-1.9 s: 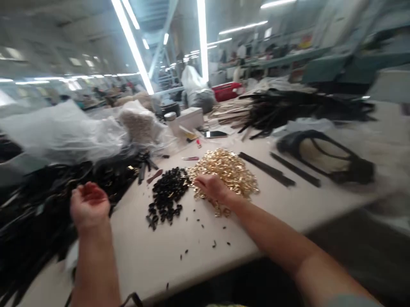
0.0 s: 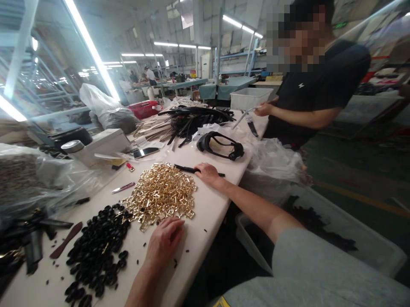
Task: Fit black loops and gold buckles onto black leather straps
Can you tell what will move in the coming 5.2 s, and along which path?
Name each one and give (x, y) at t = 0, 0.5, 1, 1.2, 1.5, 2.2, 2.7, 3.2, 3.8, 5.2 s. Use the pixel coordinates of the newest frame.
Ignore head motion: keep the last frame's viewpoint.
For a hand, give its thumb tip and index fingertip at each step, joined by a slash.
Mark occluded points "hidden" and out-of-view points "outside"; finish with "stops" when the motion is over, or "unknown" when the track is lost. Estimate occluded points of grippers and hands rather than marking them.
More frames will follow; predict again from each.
black leather strap: (210, 172) (203, 163) (156, 164) (137, 188) (145, 204) (134, 214) (127, 219) (119, 226) (144, 211) (150, 205)
left hand: (181, 229)/(185, 224) (181, 229)/(185, 224) (177, 226)/(180, 226) (151, 220)/(149, 216) (128, 217)/(124, 215) (131, 218)/(130, 215) unknown
right hand: (196, 173)/(195, 171) (200, 162)/(202, 165) (157, 161)/(158, 162) (140, 186)/(140, 187) (140, 209)/(141, 207) (144, 213)/(147, 214) unknown

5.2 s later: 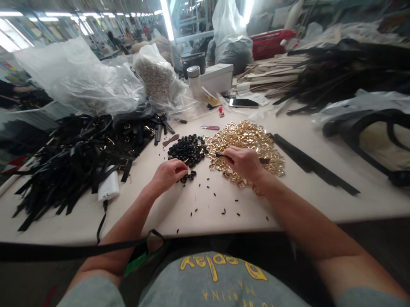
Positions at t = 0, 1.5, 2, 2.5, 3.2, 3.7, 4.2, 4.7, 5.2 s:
black leather strap: (242, 158) (242, 161) (219, 161) (225, 166) (236, 157) (237, 157) stops
left hand: (185, 171)/(185, 172) (214, 162)/(211, 160) (211, 162)/(213, 158) (215, 166)/(214, 164) (202, 156)/(199, 153) (192, 179)/(193, 174) (192, 168)/(193, 166) (214, 168)/(213, 167) (217, 163)/(213, 161)

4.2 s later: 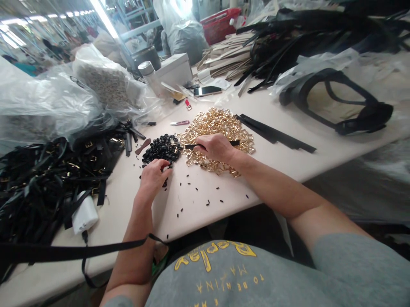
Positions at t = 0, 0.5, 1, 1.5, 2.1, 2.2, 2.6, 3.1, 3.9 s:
black leather strap: (211, 145) (210, 145) (210, 144) (194, 158) (203, 159) (203, 160) (204, 161) (204, 160) (201, 158)
gold buckle: hidden hidden hidden (172, 150) (176, 149) (176, 149) (176, 149) (185, 149) (187, 154)
left hand: (169, 170)/(170, 167) (190, 163)/(190, 163) (190, 157)/(187, 156) (172, 150)/(167, 144) (174, 153)/(171, 139) (174, 153)/(172, 138) (177, 154)/(172, 139) (178, 152)/(180, 149) (187, 154)/(183, 151)
right hand: (195, 147)/(200, 148) (195, 147)/(199, 146) (195, 147)/(200, 147) (190, 155)/(197, 161) (187, 154)/(194, 159) (187, 156)/(194, 161) (186, 156)/(192, 161) (185, 149)/(187, 155) (187, 155)/(192, 160)

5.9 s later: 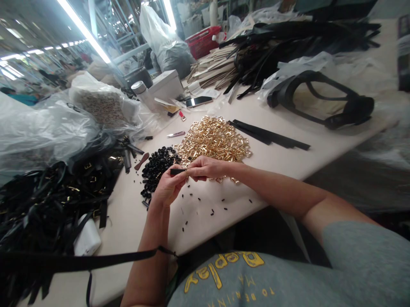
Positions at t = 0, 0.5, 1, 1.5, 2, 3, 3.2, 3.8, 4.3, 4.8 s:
black leather strap: (188, 172) (188, 172) (192, 166) (188, 167) (189, 165) (186, 170) (196, 163) (182, 153) (176, 145) (176, 149)
gold buckle: (186, 171) (187, 172) (185, 165) (184, 166) (184, 165) (184, 171) (192, 164) (184, 164) (187, 162) (189, 161)
left hand: (187, 173)/(181, 173) (187, 175)/(184, 170) (184, 167)/(181, 166) (185, 167)/(181, 165) (185, 166)/(179, 166) (183, 171)/(180, 167) (180, 171)/(178, 165) (185, 168)/(182, 167) (189, 167)/(187, 166) (188, 181)/(183, 180)
right hand: (184, 175)/(195, 181) (189, 173)/(200, 177) (187, 169)/(197, 174) (190, 170)/(190, 175) (187, 169)/(192, 172) (185, 171)/(193, 172) (187, 153)/(186, 162) (185, 172)/(180, 166) (185, 162)/(184, 165) (186, 161)/(190, 165)

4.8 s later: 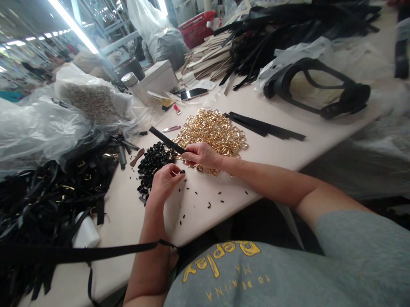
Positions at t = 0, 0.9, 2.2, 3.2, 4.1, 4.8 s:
black leather strap: (170, 143) (172, 152) (178, 162) (173, 156) (166, 157) (131, 163)
small black loop: (182, 172) (177, 164) (183, 167) hidden hidden hidden
left hand: (184, 175)/(180, 175) (178, 161)/(173, 164) (183, 169)/(180, 166) (171, 157)/(171, 160) (181, 159)/(180, 162) (131, 161)/(137, 160)
right hand: (182, 155)/(186, 159) (180, 162)/(185, 167) (186, 170)/(191, 174) (183, 163)/(188, 167) (180, 163)/(186, 168) (184, 155)/(186, 157)

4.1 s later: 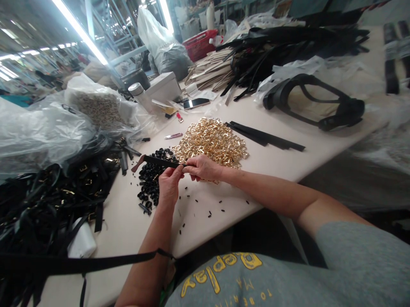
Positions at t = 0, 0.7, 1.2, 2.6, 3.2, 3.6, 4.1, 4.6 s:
black leather strap: (167, 164) (132, 170) hidden hidden hidden hidden hidden hidden
black leather strap: hidden hidden hidden (240, 116) (187, 161) (187, 169) (188, 176) (190, 162)
left hand: (182, 166)/(180, 170) (132, 167)/(138, 167) unknown
right hand: (181, 171)/(186, 176) (185, 163)/(187, 165) (186, 164)/(190, 168) (222, 119)/(220, 118) (180, 168)/(179, 161) (179, 173)/(179, 169) (179, 178)/(182, 175) (183, 164)/(185, 163)

